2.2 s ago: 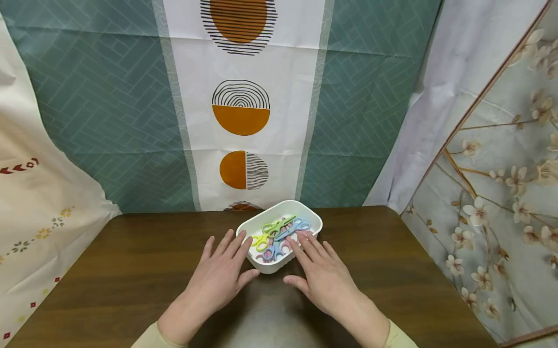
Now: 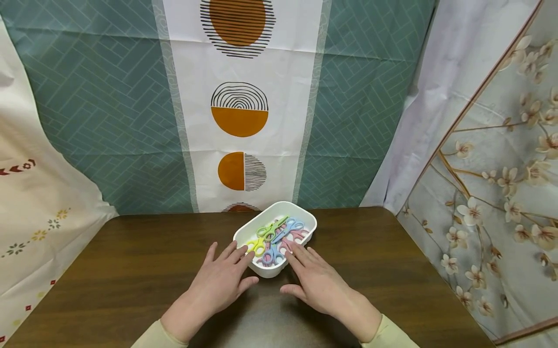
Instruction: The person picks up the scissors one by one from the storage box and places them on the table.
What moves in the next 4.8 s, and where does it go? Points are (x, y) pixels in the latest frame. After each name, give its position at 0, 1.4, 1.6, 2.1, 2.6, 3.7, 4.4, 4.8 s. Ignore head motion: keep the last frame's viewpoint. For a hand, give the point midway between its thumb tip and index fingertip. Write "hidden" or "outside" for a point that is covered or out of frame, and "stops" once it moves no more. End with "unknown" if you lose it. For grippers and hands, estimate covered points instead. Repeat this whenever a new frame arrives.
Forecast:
white plastic storage box: (275, 238) (275, 239) (273, 240) (270, 242) (266, 243) (262, 243) stops
left hand: (252, 267) (243, 262) (243, 264) (246, 271) (247, 277) stops
right hand: (280, 270) (281, 260) stops

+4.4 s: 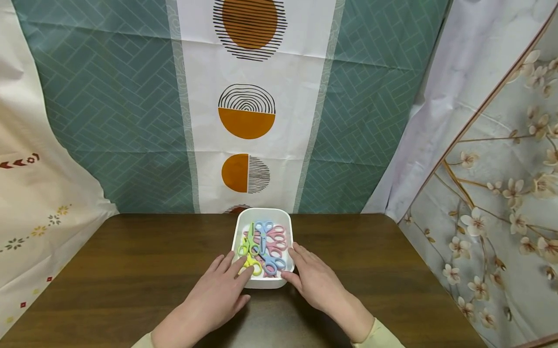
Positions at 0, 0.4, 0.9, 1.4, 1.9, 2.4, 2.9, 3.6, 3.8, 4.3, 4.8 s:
left hand: (248, 284) (245, 283) (237, 283) (237, 285) stops
right hand: (283, 263) (283, 263) (281, 274) (281, 275) (281, 276) (281, 266) (271, 260) (265, 273) (265, 274) stops

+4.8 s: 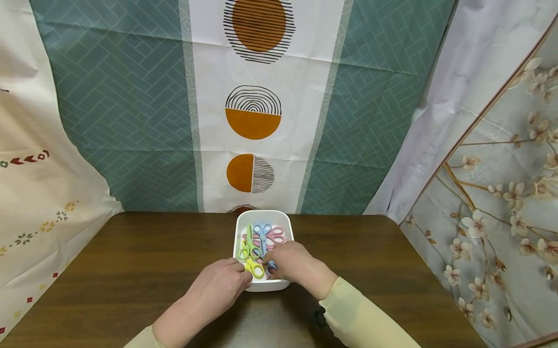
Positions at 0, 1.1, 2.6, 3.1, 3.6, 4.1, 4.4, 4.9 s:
light blue scissors: (270, 264) (269, 264) (278, 257) (285, 255) (290, 249) (301, 245) (308, 243) (316, 249)
right hand: (265, 272) (263, 275) (275, 270) (281, 267) (286, 261) (297, 256) (305, 255) (313, 262)

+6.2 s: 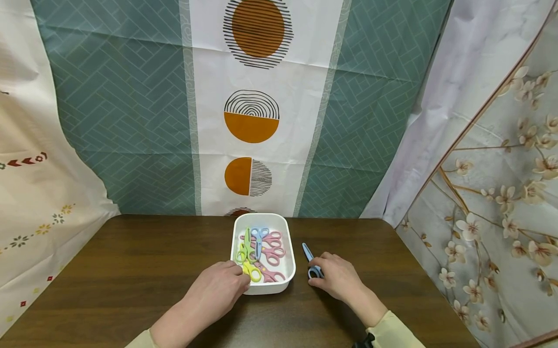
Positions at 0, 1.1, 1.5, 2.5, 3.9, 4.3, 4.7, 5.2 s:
light blue scissors: (312, 261) (312, 262) (313, 262) (320, 260) (342, 252) (346, 251) (352, 248) (363, 245)
right hand: (308, 277) (306, 287) (306, 289) (312, 285) (330, 272) (334, 270) (341, 266) (351, 262)

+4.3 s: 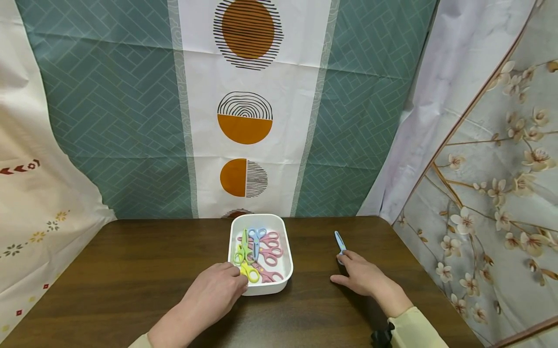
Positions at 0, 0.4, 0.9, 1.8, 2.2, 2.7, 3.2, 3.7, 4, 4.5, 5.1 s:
light blue scissors: (343, 248) (350, 246) (361, 243) (372, 240) (375, 239) stops
right hand: (332, 268) (338, 264) (348, 260) (360, 256) (363, 255) (367, 254) (367, 252) stops

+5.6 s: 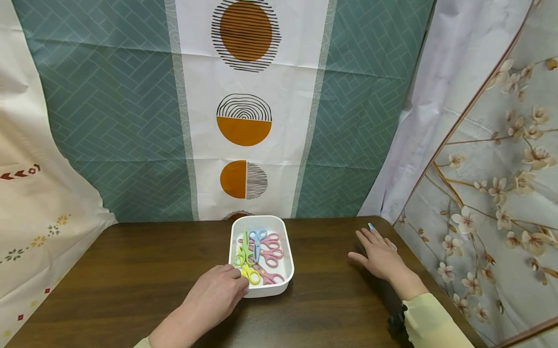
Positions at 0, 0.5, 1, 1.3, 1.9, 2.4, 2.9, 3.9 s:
right hand: (351, 244) (328, 246) (311, 248) (304, 248) (286, 248) (269, 255) (259, 267) (266, 280)

